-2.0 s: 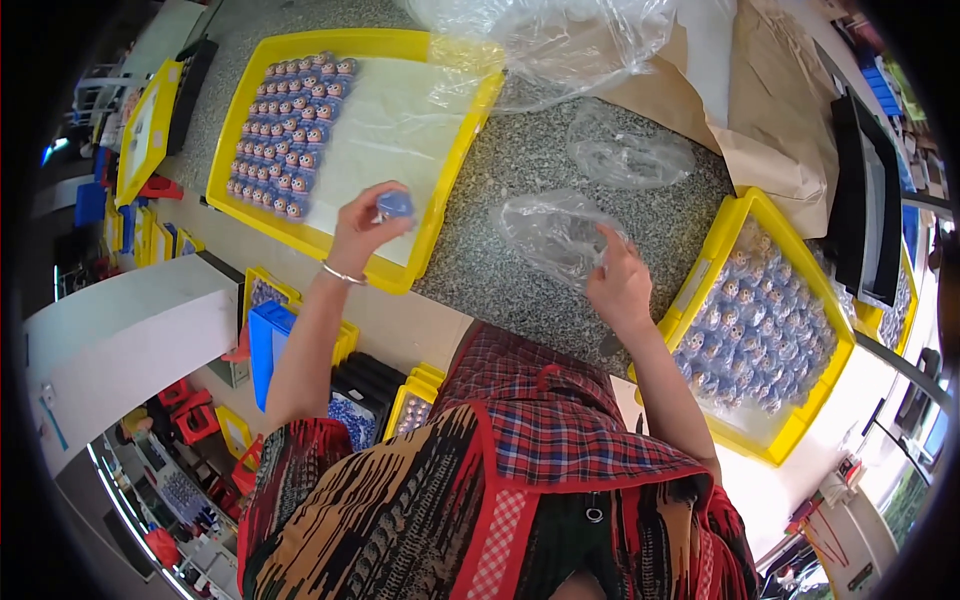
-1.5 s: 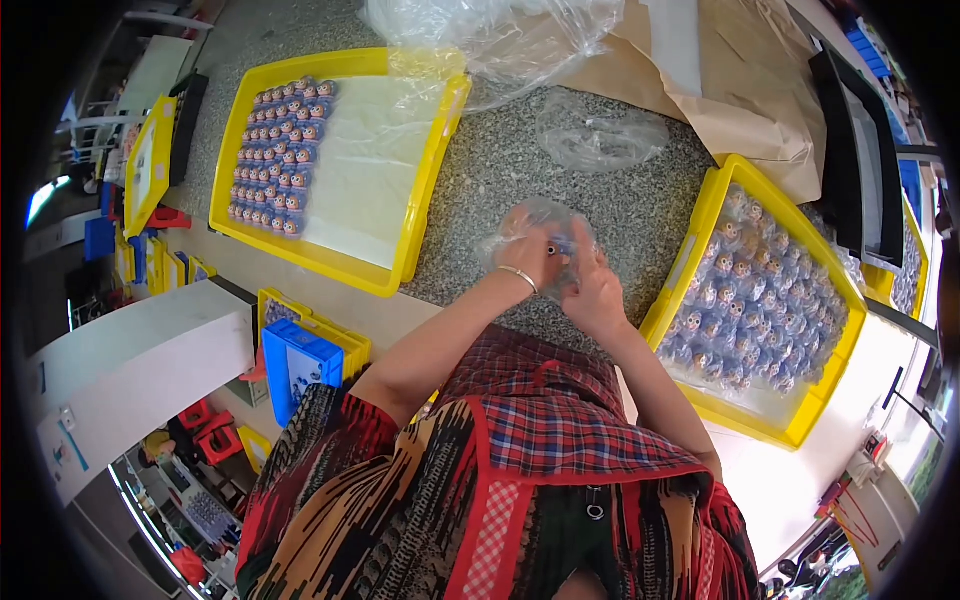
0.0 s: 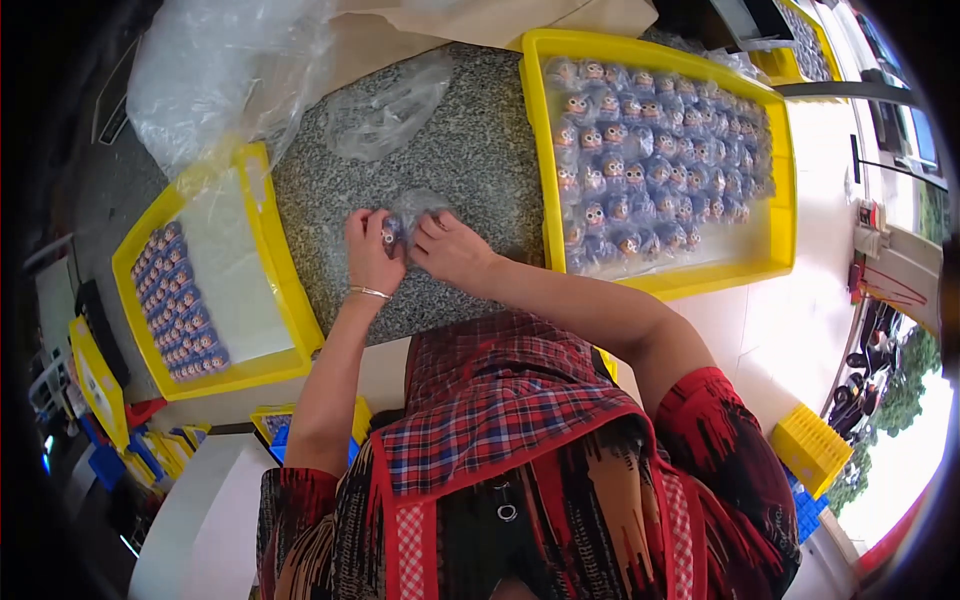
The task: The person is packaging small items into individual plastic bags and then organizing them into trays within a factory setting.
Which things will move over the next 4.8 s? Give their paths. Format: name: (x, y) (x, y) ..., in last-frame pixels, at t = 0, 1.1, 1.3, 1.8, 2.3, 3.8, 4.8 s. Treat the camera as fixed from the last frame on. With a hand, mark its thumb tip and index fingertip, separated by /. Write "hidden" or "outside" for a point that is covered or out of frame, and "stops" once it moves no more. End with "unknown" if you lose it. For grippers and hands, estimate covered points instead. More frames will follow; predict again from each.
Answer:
pair of blue doll figurines: (396, 232) (730, 235) (731, 233) (723, 265) (690, 272) stops
small clear plastic bag: (414, 214) (731, 234) (732, 232) (723, 264) (690, 272) stops
small clear plastic bag: hidden hidden hidden hidden hidden (369, 200) (430, 215)
left hand: (392, 239)/(385, 213) (713, 248)/(709, 226) (707, 250)/(708, 229) (700, 270)/(708, 251) (256, 115)/(250, 107) (330, 209)/(332, 196) (346, 190)/(350, 168)
right hand: (438, 261)/(422, 247) (730, 237)/(733, 235) (729, 240)/(733, 238) (719, 267)/(725, 270) (698, 226)/(707, 200) (394, 207)/(391, 179) (447, 216)/(441, 201)

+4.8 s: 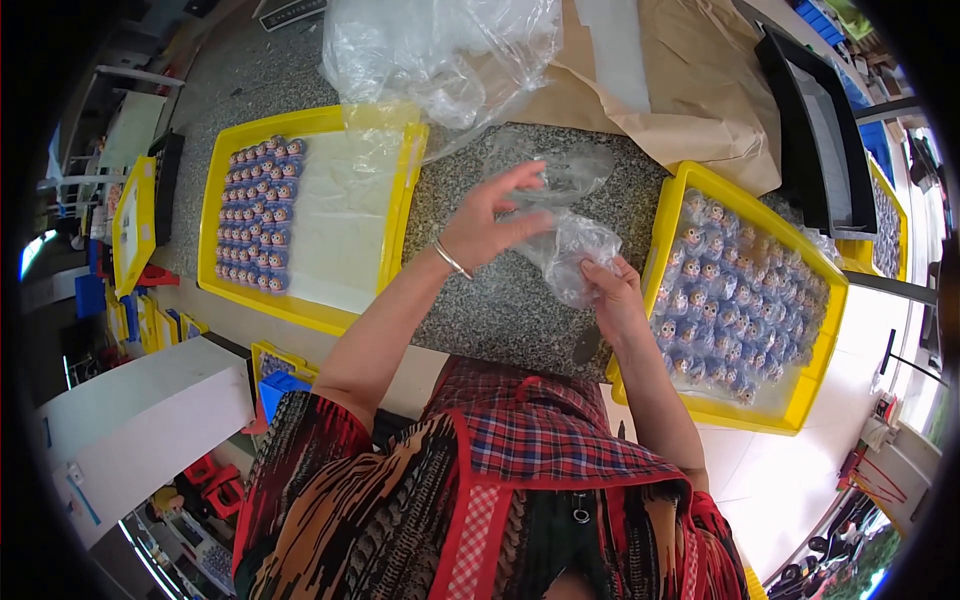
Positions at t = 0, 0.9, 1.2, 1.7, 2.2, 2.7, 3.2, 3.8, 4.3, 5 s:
pair of blue doll figurines: (290, 150) (290, 150) (290, 150) (290, 150) (290, 150) (311, 155) (402, 222) (507, 282) (491, 273) (516, 273)
small clear plastic bag: (573, 255) (529, 291) (532, 303) (547, 364) (522, 293) (499, 249) (501, 241) (501, 283) (489, 280) (526, 271)
left hand: (533, 202)/(544, 188) (496, 246)/(504, 256) (505, 284)/(498, 290) (527, 369)/(515, 359) (312, 181)/(295, 172) (318, 158)/(306, 148) (406, 250)/(426, 206) (515, 295)/(504, 277) (451, 302)/(449, 271) (501, 284)/(517, 268)
right hand: (587, 262)/(586, 249) (575, 277)/(565, 268) (567, 285)/(564, 276) (540, 325)/(534, 300) (560, 295)/(571, 300) (533, 266)/(540, 276) (533, 258)/(530, 249) (532, 328)/(530, 290) (527, 320)/(522, 292) (530, 318)/(525, 300)

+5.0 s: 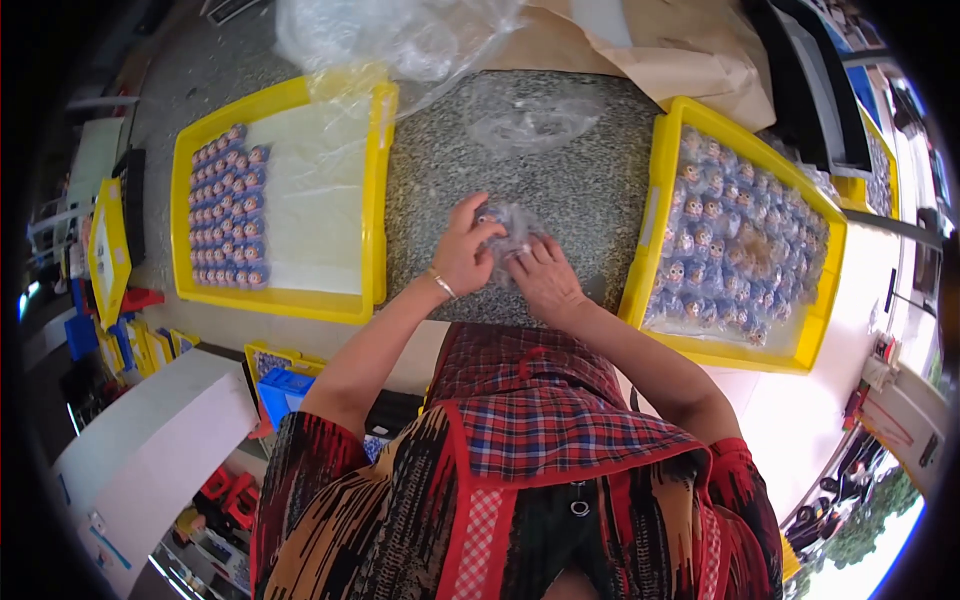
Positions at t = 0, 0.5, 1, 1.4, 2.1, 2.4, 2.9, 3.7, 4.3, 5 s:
pair of blue doll figurines: (499, 234) (541, 222) (798, 299) (789, 299) (791, 315) (791, 315) hidden hidden hidden hidden
small clear plastic bag: (510, 229) (567, 232) (804, 297) (789, 300) (791, 315) (791, 315) hidden hidden hidden hidden
small clear plastic bag: hidden hidden hidden hidden hidden (429, 35) (560, 175) (720, 478) (702, 506) (673, 455)
left hand: (484, 248)/(499, 228) (525, 219)/(532, 192) (780, 301)/(789, 283) (779, 308)/(781, 291) (468, 46)/(462, 27) (404, 58)/(413, 48) (573, 64)/(559, 36) (733, 470)/(731, 467) (693, 529)/(703, 527) (702, 422)/(710, 425)
right hand: (522, 280)/(514, 261) (590, 252)/(578, 240) (808, 310)/(804, 294) (789, 302)/(787, 308) (759, 278)/(765, 263) (695, 212)/(701, 194) (671, 293)/(687, 281) (709, 495)/(730, 476) (711, 485)/(715, 480) (694, 469)/(732, 464)

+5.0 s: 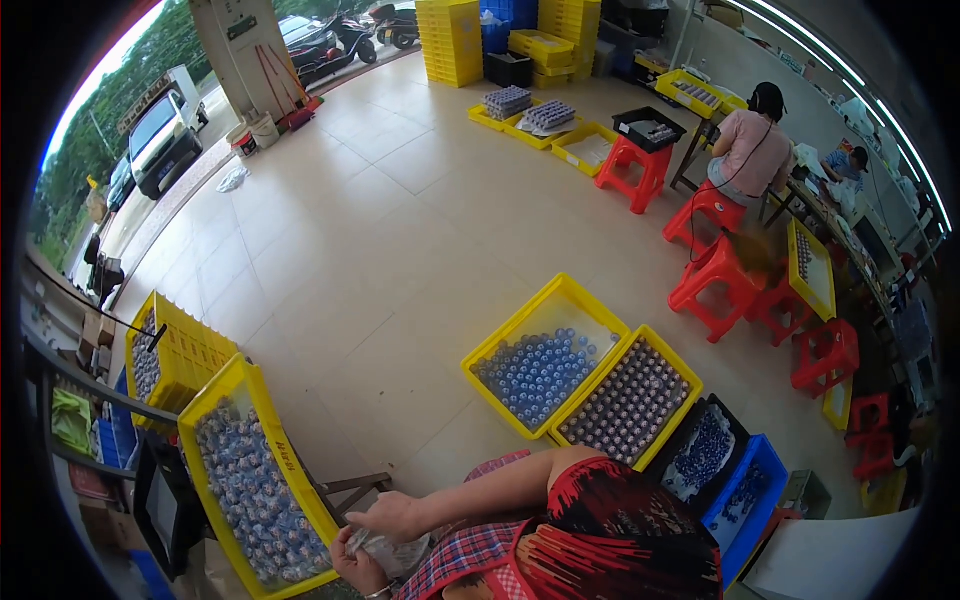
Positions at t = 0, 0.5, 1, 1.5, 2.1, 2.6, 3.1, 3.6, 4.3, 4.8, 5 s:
small clear plastic bag: (387, 549) (382, 586) outside outside outside (394, 597) (425, 584) outside outside outside outside
left hand: (353, 544)/(349, 532) outside outside outside outside outside outside outside outside outside outside
right hand: (373, 529)/(337, 501) (393, 555)/(374, 551) outside outside outside outside/(409, 595) (455, 581)/(430, 571) outside outside outside outside

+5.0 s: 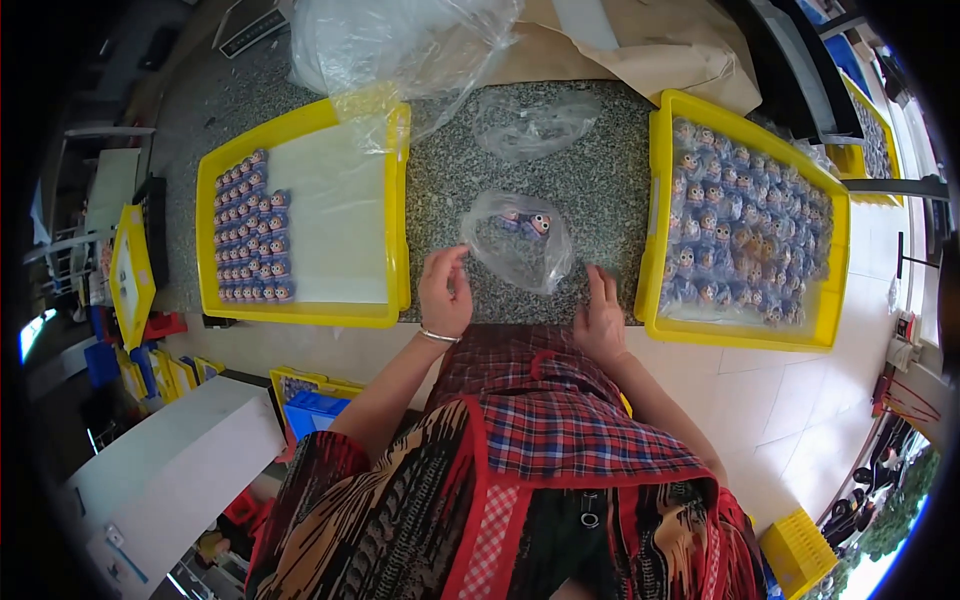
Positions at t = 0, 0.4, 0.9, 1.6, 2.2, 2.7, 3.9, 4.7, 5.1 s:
pair of blue doll figurines: (526, 223) (526, 223) (531, 229) (698, 248) (823, 262) (806, 289) hidden hidden hidden
small clear plastic bag: (519, 240) (527, 219) (533, 213) (700, 245) (824, 262) (806, 289) hidden hidden hidden
small clear plastic bag: hidden hidden hidden hidden hidden hidden (401, 57) (525, 196) (546, 219)
left hand: (476, 286)/(473, 244) (512, 246)/(528, 214) (527, 240)/(532, 213) (691, 247)/(702, 225) (822, 276)/(825, 262) (802, 283)/(805, 276) (397, 55)/(390, 56) (476, 151)/(479, 152) (535, 213)/(538, 187)
right hand: (581, 304)/(592, 262) (541, 254)/(537, 231) (546, 259)/(541, 241) (733, 264)/(725, 242) (825, 275)/(822, 272) (816, 307)/(831, 304) (611, 236)/(609, 218) (528, 163)/(521, 122) (574, 214)/(563, 183)

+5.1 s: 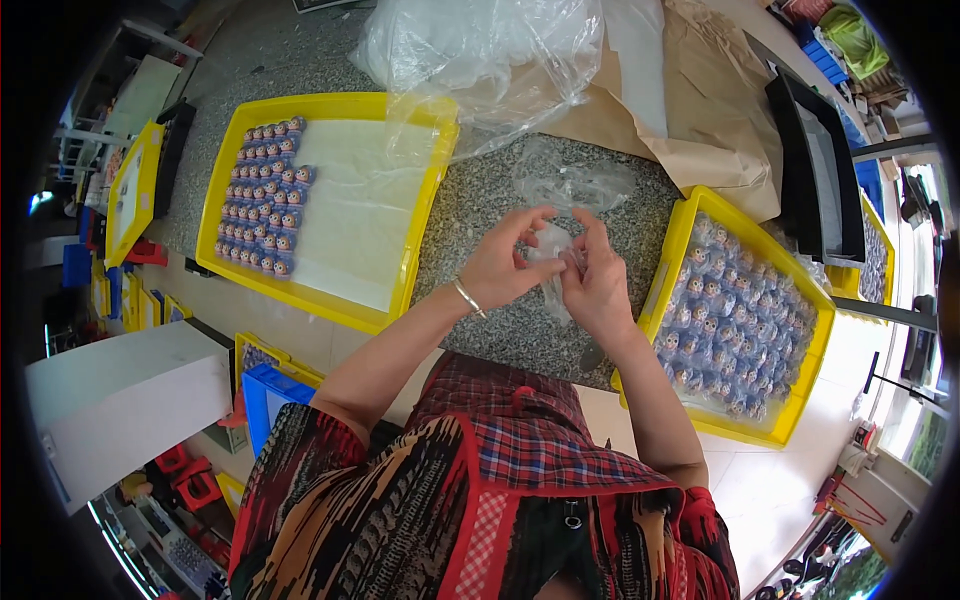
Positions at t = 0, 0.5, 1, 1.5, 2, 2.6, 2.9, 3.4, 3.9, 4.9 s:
pair of blue doll figurines: (297, 175) (297, 175) (303, 179) (296, 159) (508, 283) (489, 277) (487, 279) (539, 270) (606, 346) (651, 505)
small clear plastic bag: (552, 258) (550, 296) (526, 290) (504, 252) (491, 278) (474, 288) (500, 267) (546, 267) (597, 333) (651, 493)
left hand: (545, 246)/(554, 225) (475, 320)/(496, 305) (314, 181)/(296, 169) (311, 169)/(297, 147) (525, 302)/(517, 272) (426, 336)/(427, 321) (474, 288)/(479, 262) (527, 277)/(544, 249) (609, 351)/(615, 318) (652, 493)/(664, 491)
right hand: (578, 257)/(577, 227) (582, 305)/(587, 287) (566, 302)/(568, 296) (558, 291)/(560, 255) (526, 309)/(540, 265) (530, 345)/(540, 309) (498, 309)/(500, 280) (537, 310)/(541, 295) (623, 377)/(623, 359) (648, 530)/(639, 524)

